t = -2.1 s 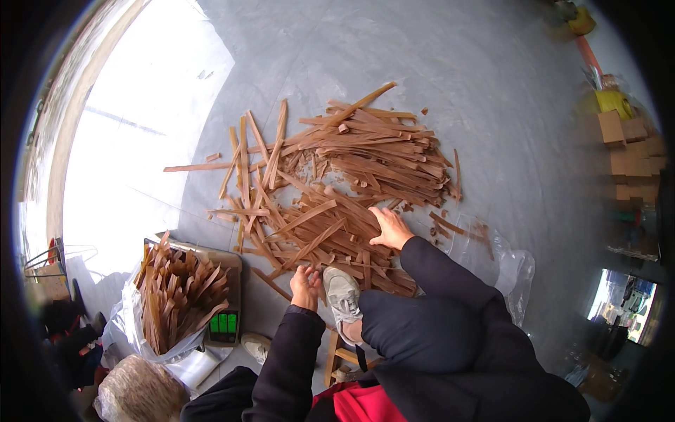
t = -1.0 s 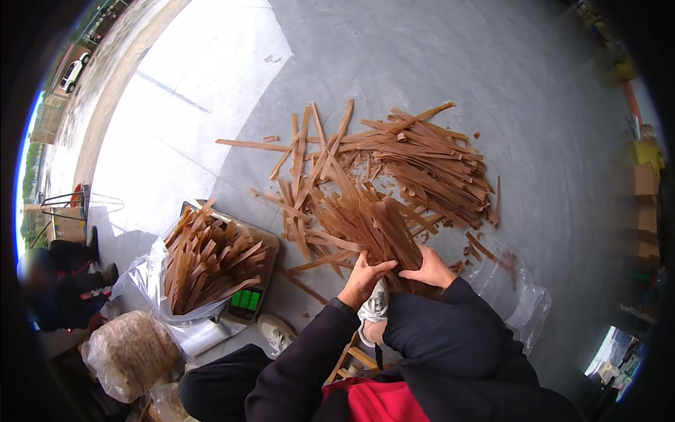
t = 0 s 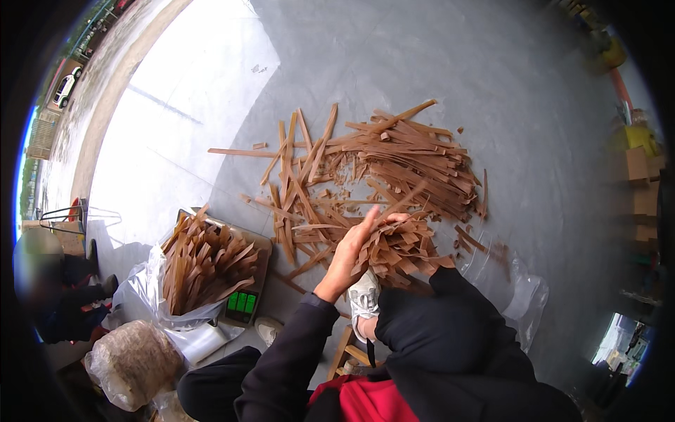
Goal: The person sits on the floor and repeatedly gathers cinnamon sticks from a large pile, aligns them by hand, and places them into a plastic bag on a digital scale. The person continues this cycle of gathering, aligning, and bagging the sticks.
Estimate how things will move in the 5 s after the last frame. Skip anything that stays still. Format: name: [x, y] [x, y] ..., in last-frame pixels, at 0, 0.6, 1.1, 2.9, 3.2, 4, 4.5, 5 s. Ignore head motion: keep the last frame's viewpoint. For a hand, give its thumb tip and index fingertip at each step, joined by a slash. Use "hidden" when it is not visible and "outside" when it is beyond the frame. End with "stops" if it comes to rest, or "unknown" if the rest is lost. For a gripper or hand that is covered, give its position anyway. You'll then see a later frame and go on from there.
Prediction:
bundle of flat brown sticks: [399, 248] [382, 234] [324, 192] [246, 238] [262, 287] [298, 321] [295, 323] [274, 325]
left hand: [381, 249]/[376, 208] [371, 245]/[371, 213] [312, 206]/[325, 199] [250, 296]/[245, 266] [242, 314]/[263, 304] [271, 348]/[296, 317] [265, 348]/[290, 313] [245, 354]/[273, 313]
right hand: [401, 225]/[388, 218] [382, 241]/[380, 216] [332, 204]/[329, 188] [278, 231]/[272, 227] [266, 265]/[260, 282] [311, 354]/[319, 325] [320, 358]/[326, 358] [336, 393]/[344, 384]

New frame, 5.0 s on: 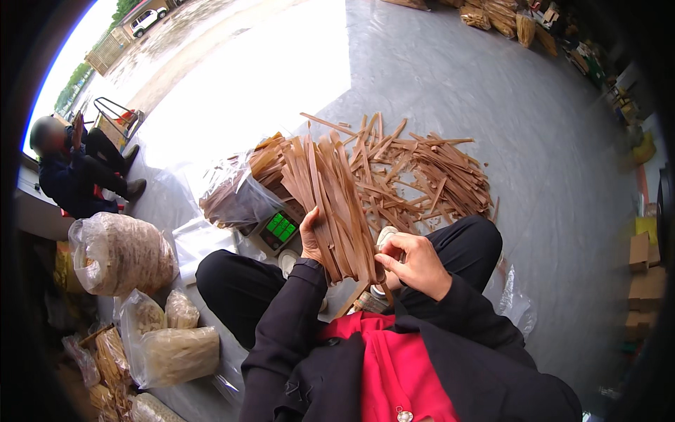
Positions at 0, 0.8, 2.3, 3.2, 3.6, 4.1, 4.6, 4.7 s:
bundle of flat brown sticks: [335, 213] [336, 210] [348, 201] [351, 210] [350, 203] [344, 214] [347, 221] [347, 221]
left hand: [316, 208]/[347, 194] [317, 209]/[343, 196] [332, 203]/[353, 194] [344, 194]/[359, 198] [341, 195]/[355, 195] [331, 224]/[345, 208] [339, 248]/[359, 225] [342, 254]/[357, 226]
right hand: [381, 256]/[389, 252] [402, 223]/[402, 219] [379, 195]/[377, 179] [382, 216]/[369, 205] [380, 222]/[365, 205] [378, 265]/[345, 261] [389, 276]/[366, 272] [393, 248]/[393, 219]

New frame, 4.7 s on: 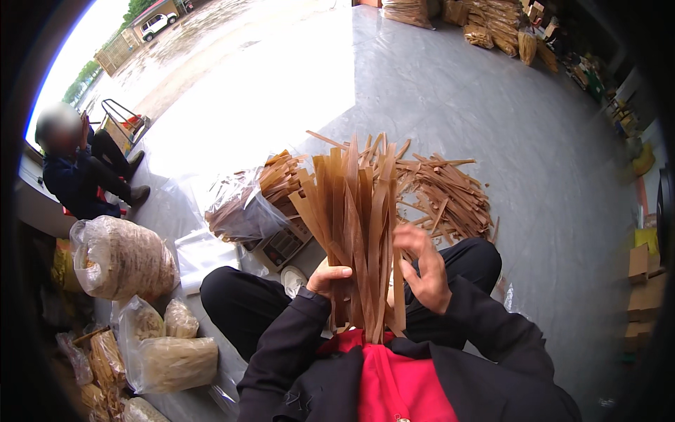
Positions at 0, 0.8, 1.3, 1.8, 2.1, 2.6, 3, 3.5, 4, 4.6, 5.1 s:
bundle of flat brown sticks: [356, 241] [366, 231] [367, 252] [362, 250] [358, 238] [372, 258] [363, 256] [371, 226] [347, 251] [314, 218] [336, 225]
left hand: [351, 272]/[366, 245] [362, 251]/[352, 226] [368, 279]/[366, 262] [359, 261]/[356, 246] [363, 251]/[355, 233] [373, 293]/[362, 261] [372, 275]/[356, 243] [381, 234]/[376, 212] [352, 262]/[363, 246] [320, 224]/[332, 204] [339, 232]/[355, 219]
right hand: [400, 268]/[402, 240] [386, 265]/[374, 250] [383, 284]/[374, 260] [378, 274]/[368, 253] [375, 263]/[369, 246] [384, 285]/[378, 259] [367, 295]/[366, 255] [362, 269]/[364, 230] [379, 286]/[376, 241] [393, 252]/[377, 246] [392, 245]/[381, 209]

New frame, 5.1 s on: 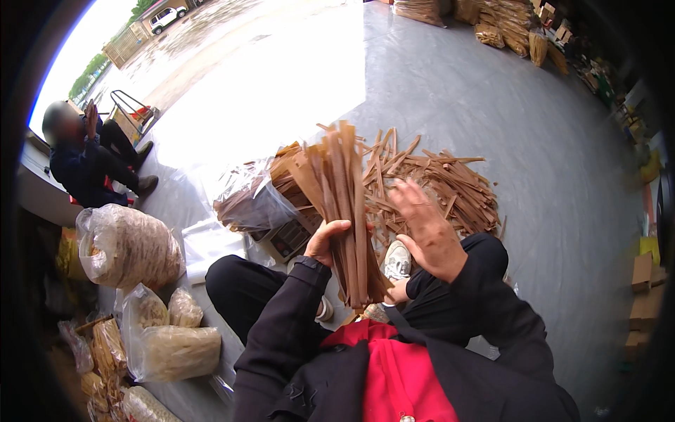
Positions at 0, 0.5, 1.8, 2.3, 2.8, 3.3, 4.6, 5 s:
bundle of flat brown sticks: [344, 216] [349, 265] [401, 177] [385, 179] [381, 189] [384, 186] [386, 183] [385, 189]
clear plastic bag of sticks: [256, 197] [256, 197] [258, 185] [252, 178] stops
left hand: [347, 223]/[363, 211] [357, 224]/[377, 231] [278, 173]/[253, 160] [338, 152]/[340, 161] [349, 166]/[350, 172] [349, 162]/[350, 172] [351, 156]/[353, 160] [351, 159]/[353, 169]
right hand: [400, 236]/[390, 200] [387, 245]/[361, 224] [404, 175]/[380, 177] [392, 183]/[363, 189] [385, 195]/[362, 199] [388, 191]/[363, 197] [392, 188]/[366, 194] [387, 193]/[365, 199]

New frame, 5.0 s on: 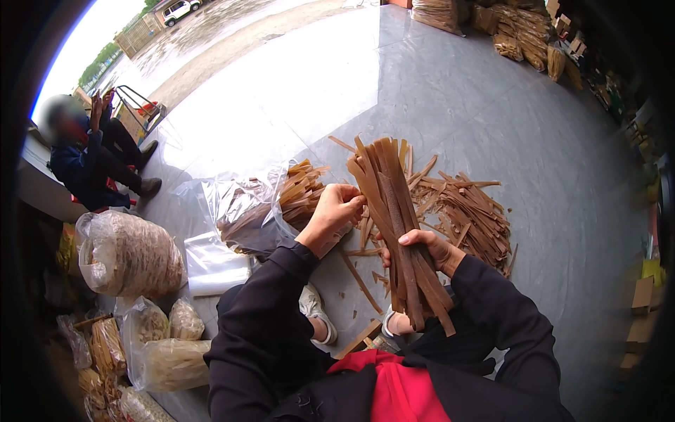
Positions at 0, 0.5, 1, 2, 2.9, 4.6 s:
bundle of flat brown sticks: [401, 232] [402, 231] [402, 231] [349, 213] [291, 189] hidden
clear plastic bag of sticks: [257, 211] [257, 211] [257, 211] [259, 221] [240, 199] [305, 200]
left hand: [365, 196]/[367, 206] [369, 195]/[369, 206] [367, 199]/[368, 202] [257, 197]/[256, 207] [267, 188]/[260, 194] [353, 278]/[348, 282]
right hand: [403, 240]/[379, 241] [407, 239]/[380, 239] [409, 236]/[381, 238] [349, 231]/[353, 214] [271, 215]/[260, 201] [428, 281]/[435, 266]

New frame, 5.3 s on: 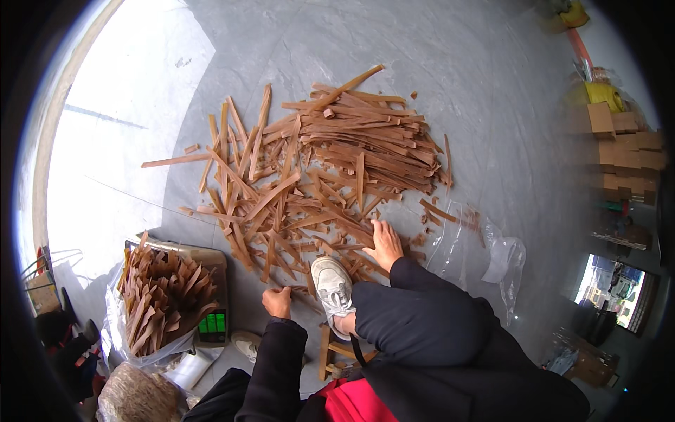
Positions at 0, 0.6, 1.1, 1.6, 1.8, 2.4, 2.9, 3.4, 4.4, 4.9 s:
small bunch of flat brown sticks: [353, 226] [372, 206] [307, 220] [277, 236] [271, 250] [270, 250] [315, 238] [304, 219] [284, 231] [284, 236]
thick bunch of flat brown sticks: [378, 148] [378, 148] [378, 148] [378, 148] [380, 147] [364, 189] [368, 203] [331, 210] [309, 223] [308, 227]
left hand: [285, 286]/[282, 292] [302, 267]/[299, 263] [335, 235]/[334, 223] [303, 238]/[299, 233] [283, 245]/[277, 245] [290, 252]/[285, 251] [326, 251]/[329, 244] [332, 236]/[327, 226] [311, 248]/[296, 241] [298, 248]/[290, 243]
right hand: [366, 243]/[372, 223] [381, 233]/[375, 229] [340, 229]/[327, 208] [343, 219]/[336, 183] [385, 176]/[399, 126] [384, 220]/[385, 186] [392, 245]/[381, 221] [349, 257]/[340, 234] [331, 260]/[324, 254] [333, 239]/[341, 207]

